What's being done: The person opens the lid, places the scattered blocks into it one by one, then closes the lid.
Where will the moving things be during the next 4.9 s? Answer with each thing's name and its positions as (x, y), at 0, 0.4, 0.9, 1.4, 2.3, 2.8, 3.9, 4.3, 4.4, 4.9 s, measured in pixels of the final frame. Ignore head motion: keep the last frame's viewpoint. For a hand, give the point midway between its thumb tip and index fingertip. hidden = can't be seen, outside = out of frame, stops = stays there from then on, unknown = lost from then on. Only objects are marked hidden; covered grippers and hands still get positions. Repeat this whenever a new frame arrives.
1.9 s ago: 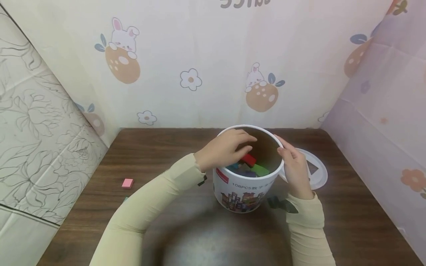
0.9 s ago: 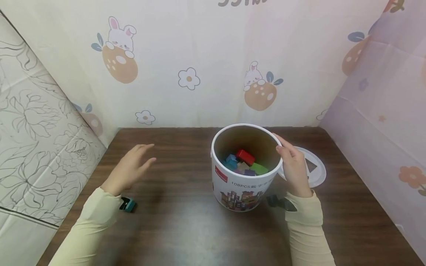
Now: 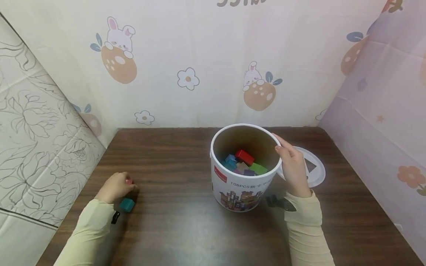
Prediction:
pink block: (129, 182) (130, 183) (129, 183) (135, 167) (202, 138) (239, 137) (250, 160) stops
left hand: (138, 186) (137, 186) (133, 185) (141, 167) (210, 140) (249, 140) (262, 146) (238, 140) (229, 139) (183, 154)

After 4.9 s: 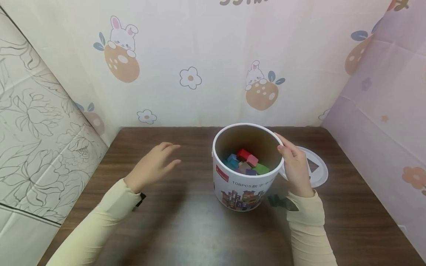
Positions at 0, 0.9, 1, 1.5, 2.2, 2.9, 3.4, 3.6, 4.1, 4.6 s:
teal cube block: hidden (131, 201) (131, 200) (138, 191) (190, 146) (232, 134) (248, 135) (250, 138) (231, 155) (231, 155)
left hand: (185, 153) (143, 198) (142, 200) (147, 193) (200, 145) (243, 133) (261, 134) (264, 138) (247, 131) (228, 133)

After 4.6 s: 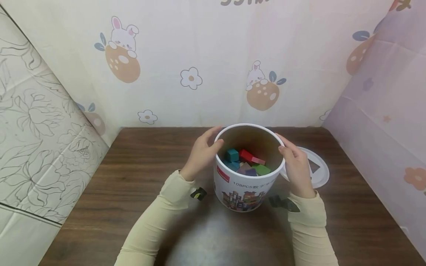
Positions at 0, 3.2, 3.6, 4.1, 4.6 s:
white shape-sorter lid: (313, 168) (303, 161) (303, 152) (299, 135) (266, 127)
right hand: (286, 138) (334, 161) (332, 142) (312, 123) (282, 139)

